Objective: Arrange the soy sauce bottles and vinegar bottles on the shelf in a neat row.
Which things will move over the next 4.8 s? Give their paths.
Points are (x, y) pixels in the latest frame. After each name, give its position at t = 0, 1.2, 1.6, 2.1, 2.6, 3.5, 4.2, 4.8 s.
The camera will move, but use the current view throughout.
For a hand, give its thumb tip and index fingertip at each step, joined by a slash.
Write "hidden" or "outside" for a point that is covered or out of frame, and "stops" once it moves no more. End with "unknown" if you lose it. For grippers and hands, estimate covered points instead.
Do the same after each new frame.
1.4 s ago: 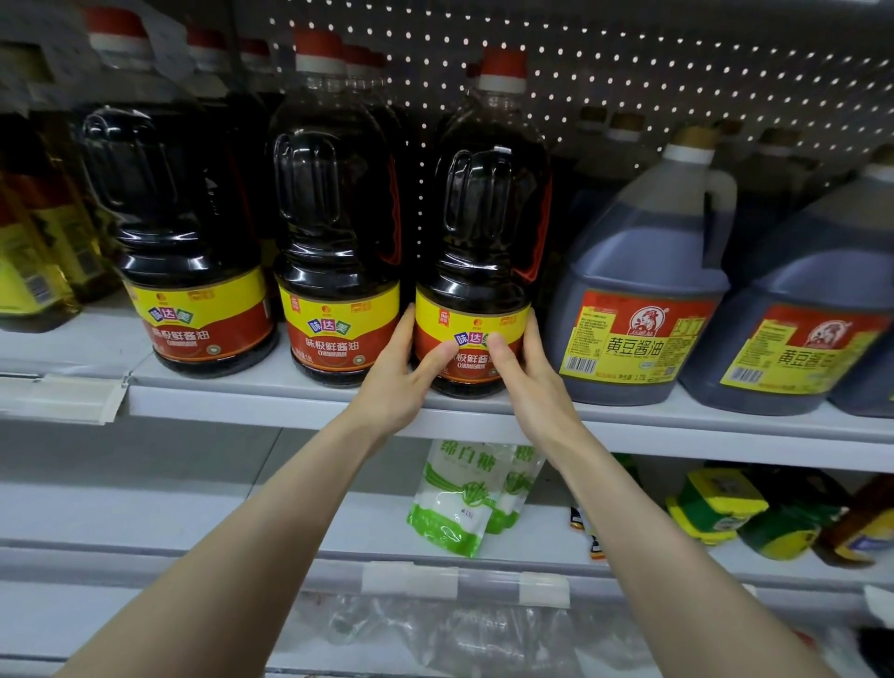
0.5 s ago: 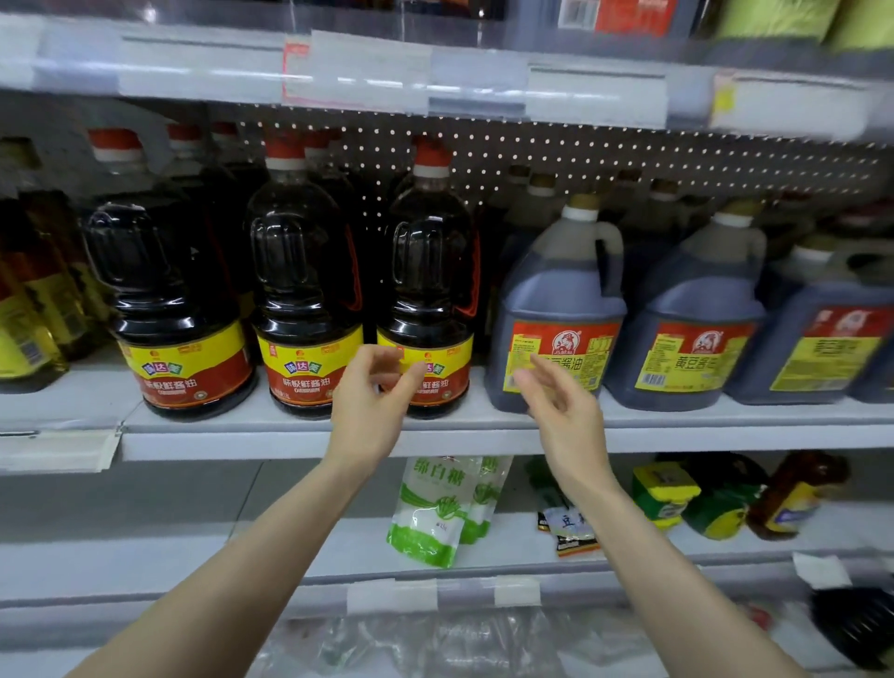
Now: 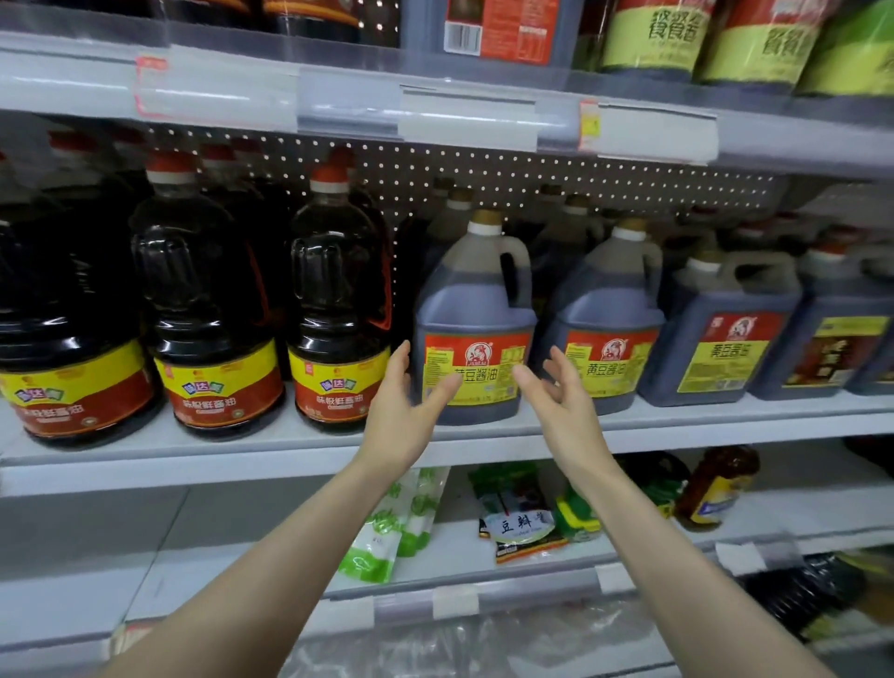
left hand: (462, 373)/(416, 334) (460, 372)/(441, 345) (457, 370)/(441, 343) (456, 368)/(439, 341) (454, 368)/(437, 342) (457, 366)/(434, 340) (491, 386)/(448, 354) (614, 367)/(551, 341)
right hand: (514, 364)/(547, 338) (511, 354)/(517, 334) (507, 352)/(513, 332) (505, 351)/(513, 332) (506, 352)/(514, 331) (508, 352)/(513, 331) (563, 373)/(564, 348) (639, 363)/(636, 342)

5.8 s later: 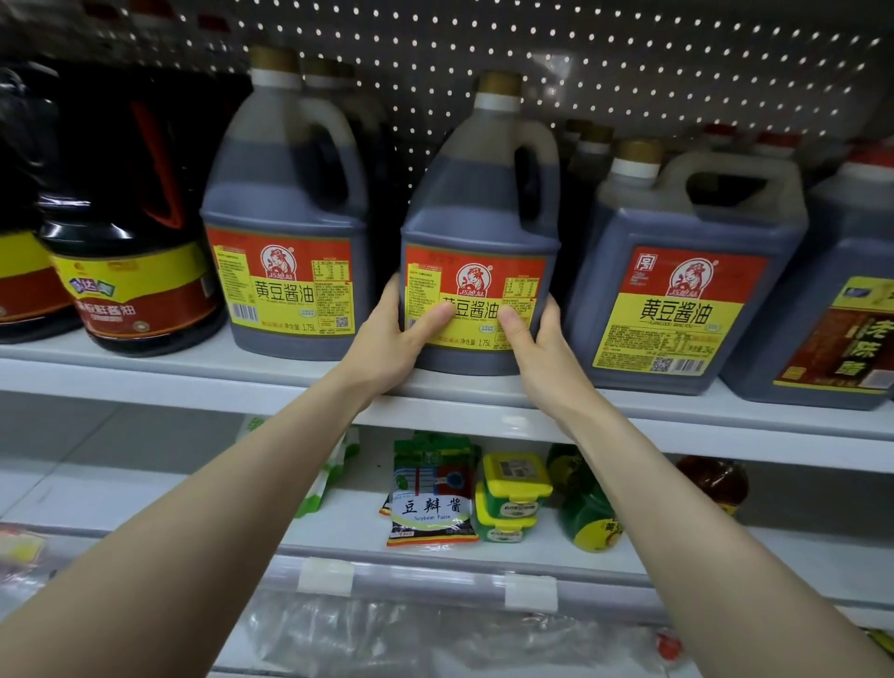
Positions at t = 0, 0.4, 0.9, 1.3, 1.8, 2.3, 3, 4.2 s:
square soy sauce jug with gold cap: (684, 268) (684, 268) (684, 268) (684, 268) (684, 268) (684, 268) (667, 269) (667, 265)
left hand: (449, 303)/(433, 274) (448, 302)/(433, 271) (445, 302)/(432, 271) (445, 309)/(430, 277) (427, 298)/(402, 287) (607, 334)/(556, 294) (629, 321)/(586, 289) (625, 316)/(583, 284)
right hand: (502, 301)/(527, 279) (502, 297)/(529, 279) (503, 298)/(524, 277) (498, 302)/(520, 280) (547, 313)/(568, 282) (739, 323)/(754, 302) (706, 310)/(704, 289) (702, 309)/(690, 291)

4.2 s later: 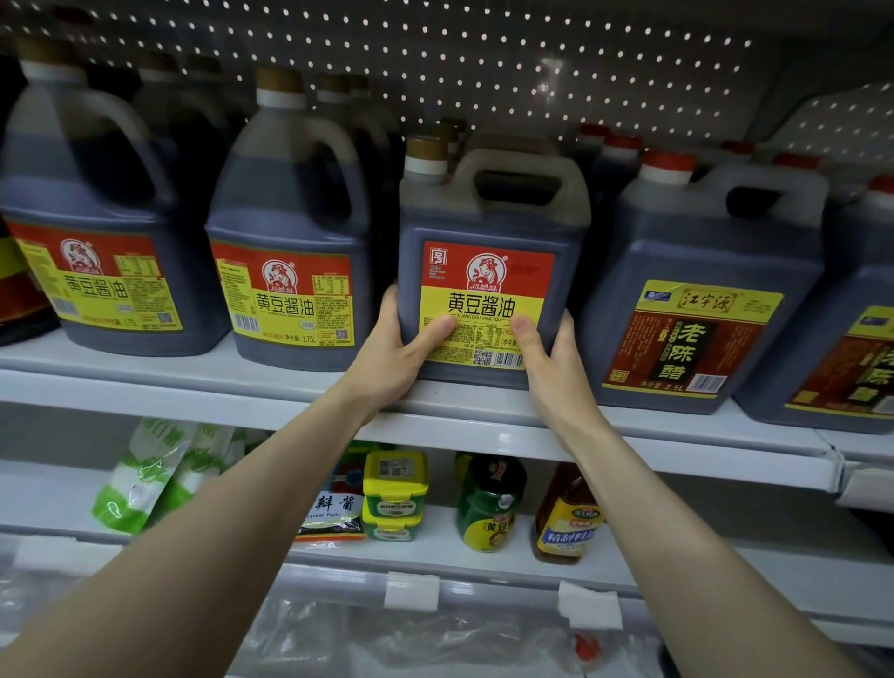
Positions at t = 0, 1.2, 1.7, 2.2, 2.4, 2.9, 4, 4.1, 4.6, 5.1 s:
square soy sauce jug with gold cap: (487, 266) (487, 262) (487, 264) (469, 265) stops
square vinegar jug with red cap: (705, 285) (705, 285) (705, 285) (705, 285) (705, 285) (705, 285) (669, 279) (671, 278) stops
left hand: (450, 316)/(425, 283) (451, 313)/(427, 281) (451, 314)/(426, 283) (423, 330)/(396, 300) (452, 322)/(428, 293) (646, 344)/(574, 294) (638, 324)/(606, 300) (638, 324)/(608, 302) (656, 327)/(606, 301) (654, 328)/(607, 301)
right hand: (512, 310)/(539, 292) (514, 306)/(538, 288) (514, 307)/(535, 288) (538, 339)/(559, 316) (608, 351)/(610, 332) (753, 358)/(774, 331) (719, 323)/(707, 306) (722, 323)/(707, 306) (726, 324)/(706, 311) (736, 325)/(705, 312)

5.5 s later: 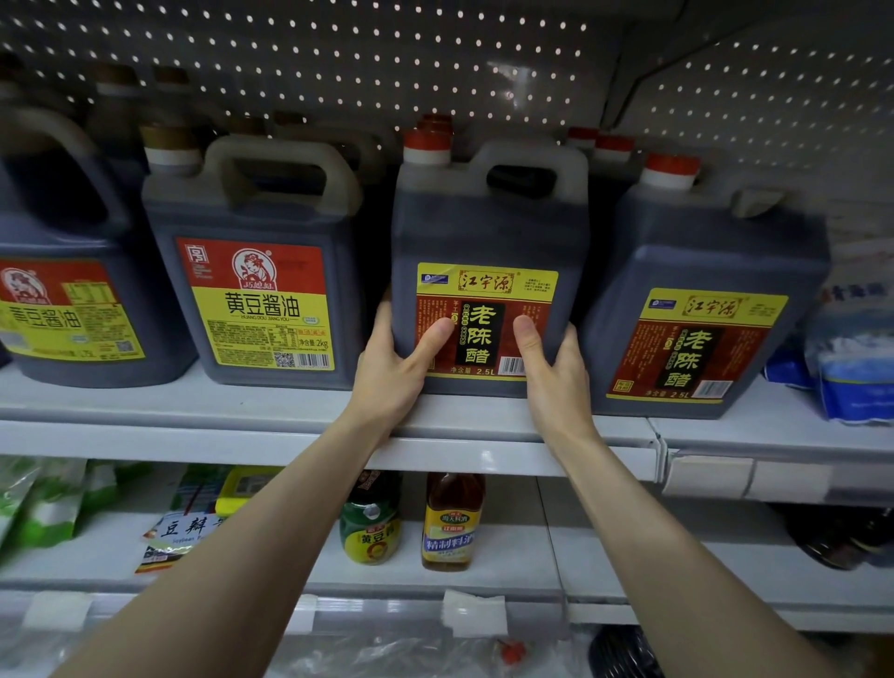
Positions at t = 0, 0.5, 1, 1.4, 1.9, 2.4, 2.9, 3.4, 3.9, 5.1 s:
square vinegar jug with red cap: (487, 270) (487, 270) (482, 275) (469, 268) stops
square vinegar jug with red cap: (708, 291) (708, 291) (708, 291) (708, 291) (681, 290) (679, 287) (670, 281) stops
left hand: (451, 322)/(426, 297) (450, 320)/(423, 295) (445, 334)/(406, 297) (506, 359)/(476, 332) (686, 339)/(602, 303) (675, 331)/(626, 302) (665, 321)/(617, 301) (660, 327)/(614, 309) stops
right hand: (518, 311)/(538, 304) (519, 315)/(539, 304) (539, 333)/(559, 314) (651, 361)/(652, 354) (753, 344)/(754, 313) (737, 335)/(709, 307) (727, 323)/(699, 301) (727, 325)/(699, 306) stops

